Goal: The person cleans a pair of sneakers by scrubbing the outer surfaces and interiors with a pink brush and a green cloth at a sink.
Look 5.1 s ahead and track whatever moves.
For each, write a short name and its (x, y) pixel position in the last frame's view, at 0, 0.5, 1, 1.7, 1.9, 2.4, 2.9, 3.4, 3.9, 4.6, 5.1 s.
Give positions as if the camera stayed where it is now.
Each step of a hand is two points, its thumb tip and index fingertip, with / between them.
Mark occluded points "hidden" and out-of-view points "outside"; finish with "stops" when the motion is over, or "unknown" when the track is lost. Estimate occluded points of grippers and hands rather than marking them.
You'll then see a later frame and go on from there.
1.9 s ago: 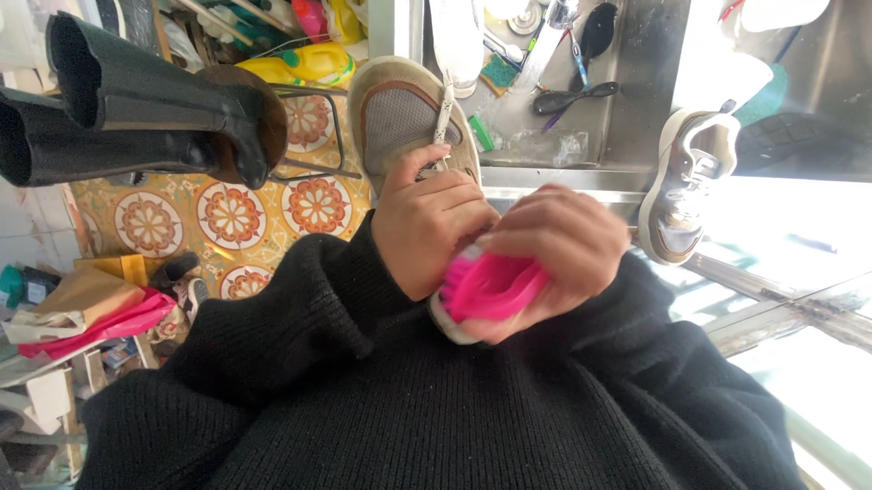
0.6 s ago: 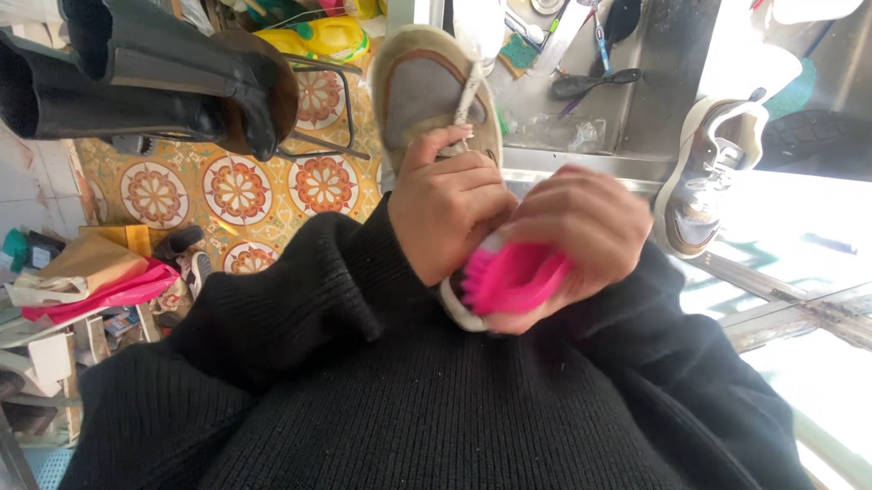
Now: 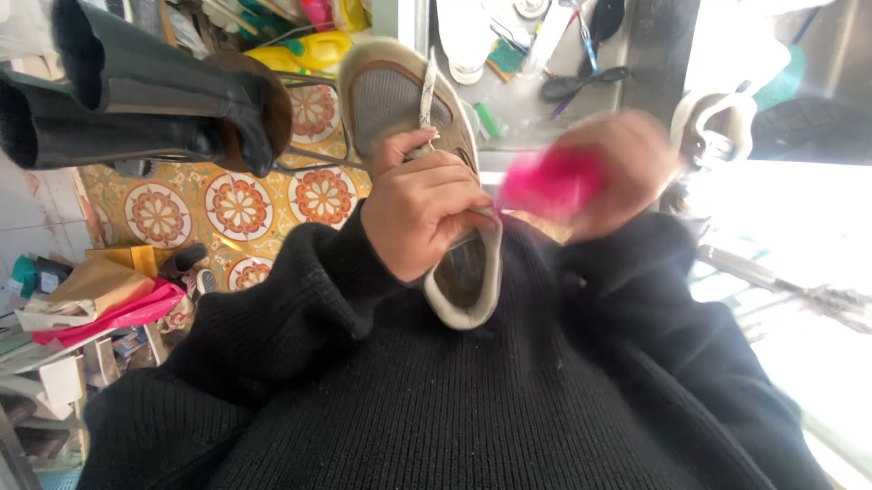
grey and brown sneaker: (425, 170) (443, 173) (435, 158) (433, 175) (430, 195) (415, 166) (451, 197) (468, 189) (473, 154) (472, 203) (411, 173)
pink scrubbing brush: (552, 182) (567, 136) (524, 216) (516, 175) (538, 168) (484, 283) (549, 217) (565, 159) (556, 228) (638, 202) (693, 151)
left hand: (491, 215)/(490, 214) (482, 236)/(491, 244) (479, 208)/(496, 197) (447, 212)/(444, 205) (453, 212)/(445, 196) (484, 219)/(485, 210) (498, 216)/(499, 208) (505, 244)/(499, 217) (491, 231)/(401, 135) (452, 280)/(437, 157) (388, 206)/(369, 144)
right hand: (583, 193)/(610, 159) (544, 122)/(569, 120) (495, 275)/(517, 184) (496, 228)/(498, 199) (524, 166)/(511, 159) (455, 311)/(491, 237) (527, 230)/(533, 192) (556, 153)/(571, 149) (499, 268)/(554, 202) (600, 219)/(677, 167) (673, 159)/(705, 158)

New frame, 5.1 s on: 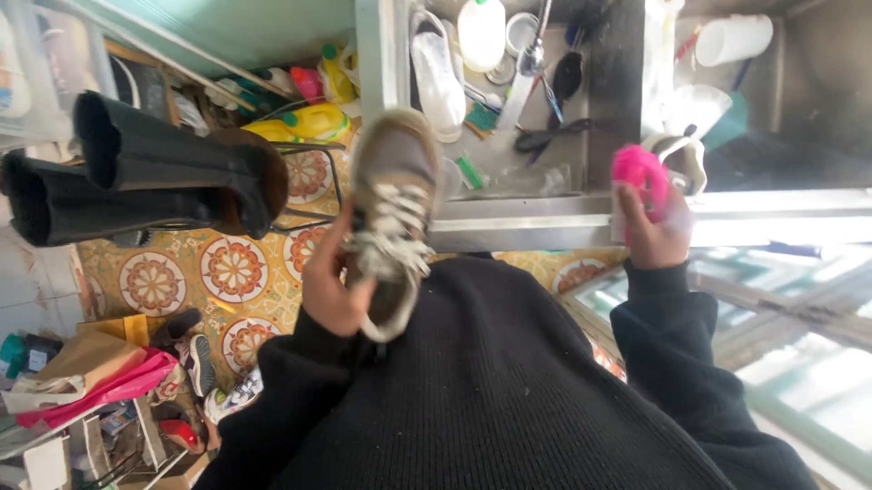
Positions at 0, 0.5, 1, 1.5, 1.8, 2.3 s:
grey and brown sneaker: (391, 225) (359, 208) (379, 200) stops
grey and brown sneaker: (681, 166) (681, 166) (689, 185) (461, 172) (410, 196) (370, 203)
pink scrubbing brush: (640, 181) (687, 291) (670, 283) (579, 219) (545, 143) (519, 102)
left hand: (372, 256)/(350, 203) (358, 238)/(338, 212) (396, 205)/(360, 159) (429, 143)/(383, 64) (387, 197)/(347, 108) (382, 205)/(321, 135)
right hand: (624, 190)/(652, 186) (659, 262)/(669, 290) (637, 272)/(639, 268) (552, 234)/(556, 233) (549, 126)/(537, 127) (531, 87)/(512, 96)

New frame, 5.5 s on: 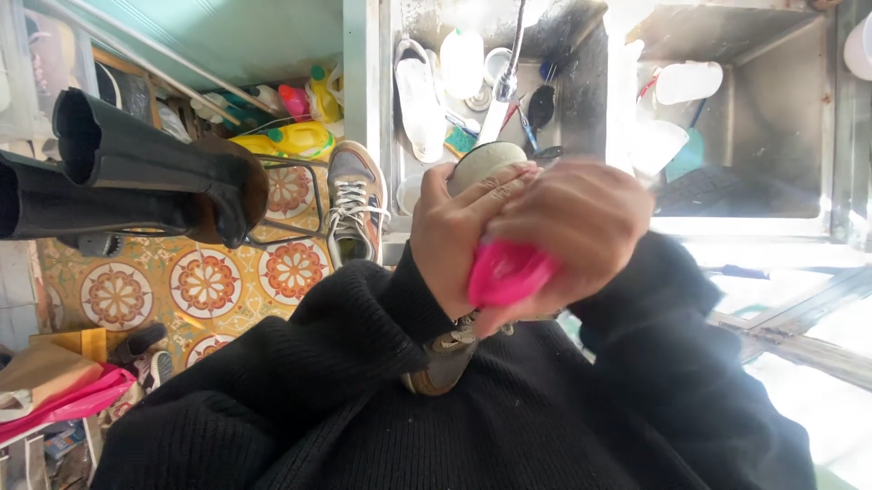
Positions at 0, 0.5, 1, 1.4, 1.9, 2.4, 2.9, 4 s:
grey and brown sneaker: (466, 265) (478, 273) (480, 266) (466, 247) (488, 229) (509, 194) (442, 287) (476, 269)
pink scrubbing brush: (510, 272) (563, 199) (579, 167) (599, 113) (597, 161) (596, 214) (525, 218) (596, 221)
left hand: (511, 212)/(537, 178) (522, 221)/(529, 174) (511, 213)/(526, 168) (487, 200)/(491, 142) (468, 154)/(480, 97) (517, 236)/(486, 193) (490, 312)/(460, 295) (482, 333)/(469, 319)
right hand: (504, 299)/(520, 240) (531, 221)/(539, 170) (558, 237)/(545, 243) (586, 92)/(599, 107) (558, 196)/(521, 167) (520, 251)/(548, 182) (524, 262)/(521, 197) (573, 252)/(588, 211)

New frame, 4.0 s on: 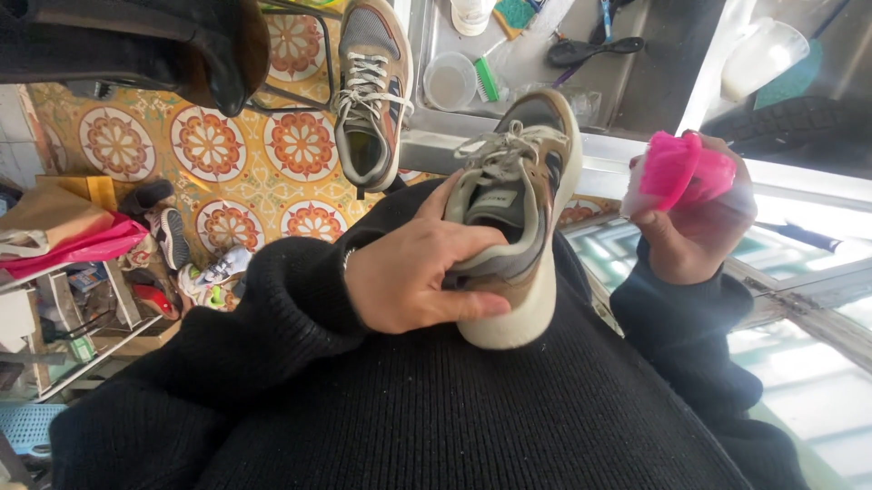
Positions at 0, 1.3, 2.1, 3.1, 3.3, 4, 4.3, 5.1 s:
grey and brown sneaker: (512, 218) (504, 191) (475, 182) (452, 164) (456, 156) (505, 172) (515, 173) (515, 166)
pink scrubbing brush: (681, 173) (648, 187) (569, 137) (594, 10) (630, 13) (633, 141) (669, 90) (607, 157)
left hand: (505, 302)/(491, 275) (485, 331)/(523, 239) (485, 255)/(508, 229) (470, 154)/(461, 148) (494, 143)/(489, 133) (561, 185)/(567, 179) (565, 202)/(564, 195) (561, 198)/(552, 205)
right hand: (637, 208)/(674, 156) (626, 191)/(648, 173) (535, 171)/(516, 146) outside (626, 15)/outside (604, 181)/(609, 125) (626, 113)/(657, 79) (586, 218)/(578, 129)

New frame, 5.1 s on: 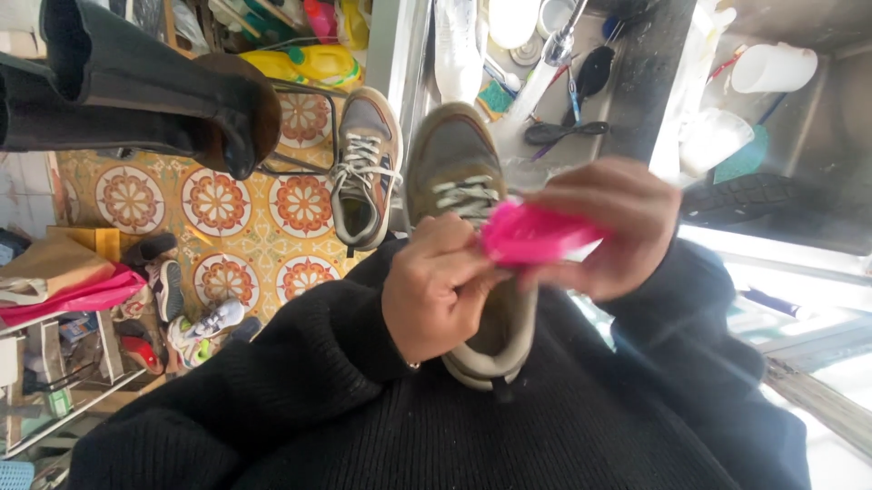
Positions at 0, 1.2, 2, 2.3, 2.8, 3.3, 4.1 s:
grey and brown sneaker: (470, 238) (471, 232) (459, 217) (468, 218) (469, 222) (470, 220) (473, 213)
pink scrubbing brush: (540, 234) (603, 151) (550, 111) (492, 189) (480, 190) (484, 176) (567, 135)
left hand: (506, 266)/(502, 271) (507, 234)/(507, 225) (490, 235)/(481, 236) (503, 236)/(492, 237) stops
right hand: (524, 284)/(517, 211) (584, 160)/(571, 142) (561, 88)/(539, 102) (494, 190)/(498, 170) (478, 192)/(482, 179) (486, 185)/(493, 170) (554, 142)/(574, 137)

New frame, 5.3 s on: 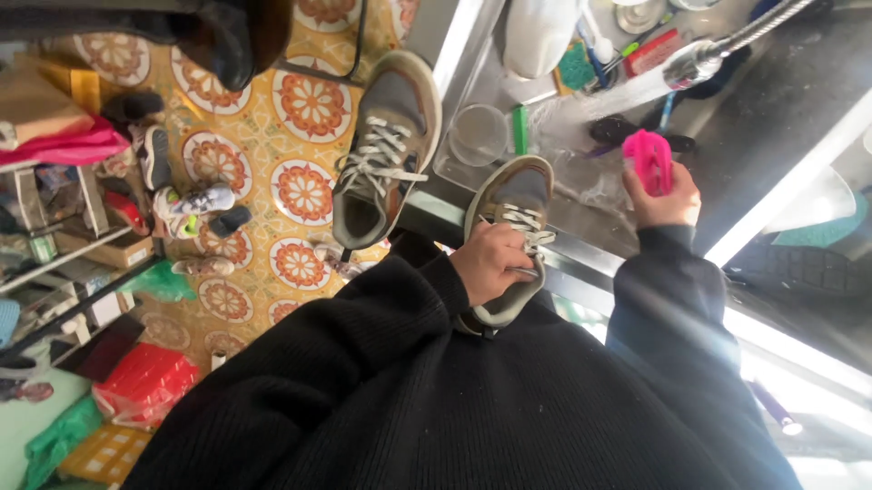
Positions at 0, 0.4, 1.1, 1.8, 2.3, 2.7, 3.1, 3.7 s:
pink scrubbing brush: (647, 161) (561, 176) (552, 176) (585, 168) (648, 118) (547, 194) (559, 177) (636, 127)
right hand: (615, 173)/(648, 166) (543, 195)/(556, 171) (541, 198)/(553, 181) (576, 181)/(585, 159) (662, 107)/(640, 103) (565, 186)/(588, 169) (575, 172)/(598, 153) (614, 145)/(647, 123)

